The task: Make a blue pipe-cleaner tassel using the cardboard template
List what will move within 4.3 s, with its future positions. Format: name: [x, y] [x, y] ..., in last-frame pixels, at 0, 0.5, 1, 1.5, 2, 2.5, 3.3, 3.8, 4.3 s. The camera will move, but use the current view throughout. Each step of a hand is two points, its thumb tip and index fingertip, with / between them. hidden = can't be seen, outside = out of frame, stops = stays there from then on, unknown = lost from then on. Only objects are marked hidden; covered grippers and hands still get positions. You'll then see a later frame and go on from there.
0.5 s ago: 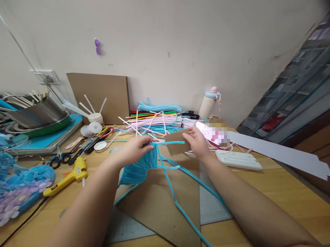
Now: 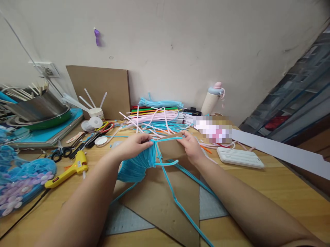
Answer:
blue pipe-cleaner tassel with long strand: [138, 165] [137, 166] [137, 166] [142, 171] [142, 173] [144, 174] [142, 175] [144, 172] [142, 178]
small cardboard template: [171, 149] [170, 149] [170, 151] [171, 160] [174, 157] [174, 165] [176, 172] stops
left hand: [154, 143]/[152, 145] [155, 144]/[153, 145] [155, 143]/[151, 148] [159, 149]/[156, 152] [160, 152]/[158, 153] [162, 152]/[161, 147] [162, 155]/[162, 152] [164, 152]/[162, 151] [163, 157]/[161, 158]
right hand: [175, 139]/[178, 137] [176, 141]/[176, 137] [175, 142]/[176, 138] [169, 150]/[164, 148] [178, 144]/[174, 138] [167, 150]/[164, 149] [164, 153]/[164, 156] [163, 153]/[165, 155] [162, 156]/[164, 159]

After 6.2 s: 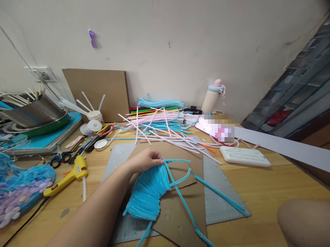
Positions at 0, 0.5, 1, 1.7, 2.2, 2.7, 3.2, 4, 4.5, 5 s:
blue pipe-cleaner tassel with long strand: [148, 193] [148, 194] [144, 203] [143, 199] [144, 195] [142, 198] [142, 198] [145, 197] [145, 195] [146, 190]
small cardboard template: [179, 174] [180, 175] [179, 176] [182, 170] [179, 173] [177, 174] [176, 173] [178, 176] [178, 165] [170, 160]
left hand: [166, 162]/[161, 165] [165, 163]/[161, 166] [163, 168]/[159, 172] [164, 167]/[161, 168] [162, 162]/[161, 163] [162, 165]/[158, 167] [161, 165]/[157, 168] [163, 164]/[162, 169] [161, 159]/[156, 165] [157, 156]/[152, 159]

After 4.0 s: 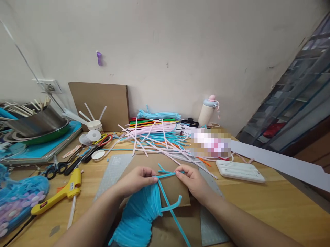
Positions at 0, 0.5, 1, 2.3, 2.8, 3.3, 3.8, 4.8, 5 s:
blue pipe-cleaner tassel with long strand: [140, 213] [140, 212] [141, 206] [142, 205] [145, 203] [141, 210] [133, 235] [143, 214] [145, 211]
small cardboard template: [174, 191] [174, 180] [166, 175] [170, 172] [168, 169] [171, 176] [183, 235] [172, 176] [169, 171]
left hand: [160, 179]/[159, 184] [157, 174]/[153, 179] [154, 170]/[149, 173] [154, 169]/[149, 173] [154, 169]/[150, 172] [154, 172]/[150, 176] [162, 206]/[160, 206] [157, 175]/[153, 178] [154, 170]/[151, 173]
right hand: [176, 171]/[176, 176] [188, 165]/[186, 162] [160, 197]/[162, 196] [162, 195]/[168, 201] [164, 188]/[170, 191] [163, 201]/[164, 209] [168, 200]/[172, 206] [167, 191]/[163, 191] [170, 193]/[169, 200]

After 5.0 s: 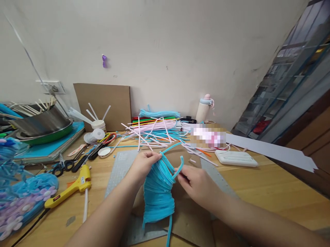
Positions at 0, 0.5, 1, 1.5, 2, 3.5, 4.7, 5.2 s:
blue pipe-cleaner tassel with long strand: [159, 190] [158, 186] [152, 210] [151, 214] [149, 208] [157, 186] [149, 209] [149, 211]
small cardboard template: [177, 155] [178, 153] [197, 200] [191, 203] [188, 198] [175, 155] [191, 191] [192, 194]
left hand: [164, 155]/[161, 159] [163, 152]/[159, 159] [175, 180]/[171, 183] [176, 183]/[168, 188] [172, 177]/[166, 182] [161, 153]/[160, 158] [170, 173]/[166, 175] [170, 174]/[166, 176]
right hand: [179, 174]/[179, 180] [175, 175]/[176, 183] [178, 182]/[181, 188] [181, 183]/[182, 179] [179, 174]/[181, 175] [176, 174]/[174, 174] unknown

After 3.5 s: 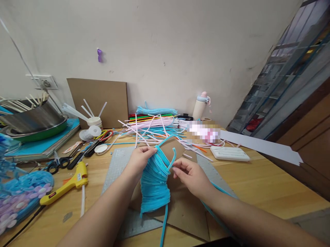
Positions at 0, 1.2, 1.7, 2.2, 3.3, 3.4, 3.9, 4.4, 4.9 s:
blue pipe-cleaner tassel with long strand: [155, 180] [147, 202] [147, 204] [147, 208] [147, 208] [147, 208] [145, 204] [147, 192] [152, 181]
small cardboard template: [172, 150] [187, 184] [188, 187] [191, 203] [189, 204] [189, 204] [184, 195] [178, 175] [175, 153]
left hand: [159, 149]/[157, 153] [167, 168]/[164, 170] [167, 169]/[164, 170] [172, 178]/[169, 182] [173, 183]/[169, 185] [173, 183]/[168, 185] [170, 177]/[163, 181] [166, 161]/[159, 166] [160, 150]/[154, 156]

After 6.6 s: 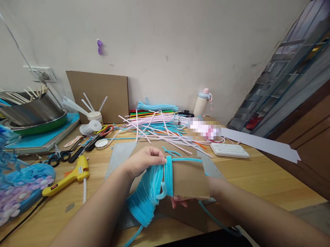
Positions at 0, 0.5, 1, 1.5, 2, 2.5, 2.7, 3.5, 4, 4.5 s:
blue pipe-cleaner tassel with long strand: [148, 191] [147, 201] [146, 204] [145, 201] [154, 181] [156, 172] [156, 170] [148, 198] [144, 200] [144, 197]
small cardboard template: [189, 179] [192, 205] [192, 216] [190, 207] [178, 149] [171, 141] [172, 140] [194, 193] [189, 204] [188, 197]
left hand: [168, 162]/[163, 164] [172, 177]/[169, 178] [173, 187]/[170, 187] [171, 180]/[167, 182] [165, 150]/[161, 153] [157, 141]/[154, 147] [157, 141]/[155, 146] [170, 168]/[166, 169] [170, 176]/[168, 178] [170, 173]/[166, 176]
right hand: [176, 201]/[178, 207] [183, 178]/[181, 184] [192, 181]/[186, 185] [182, 167]/[186, 168] [172, 157]/[173, 160] [174, 155]/[173, 159] [174, 157]/[175, 161] unknown

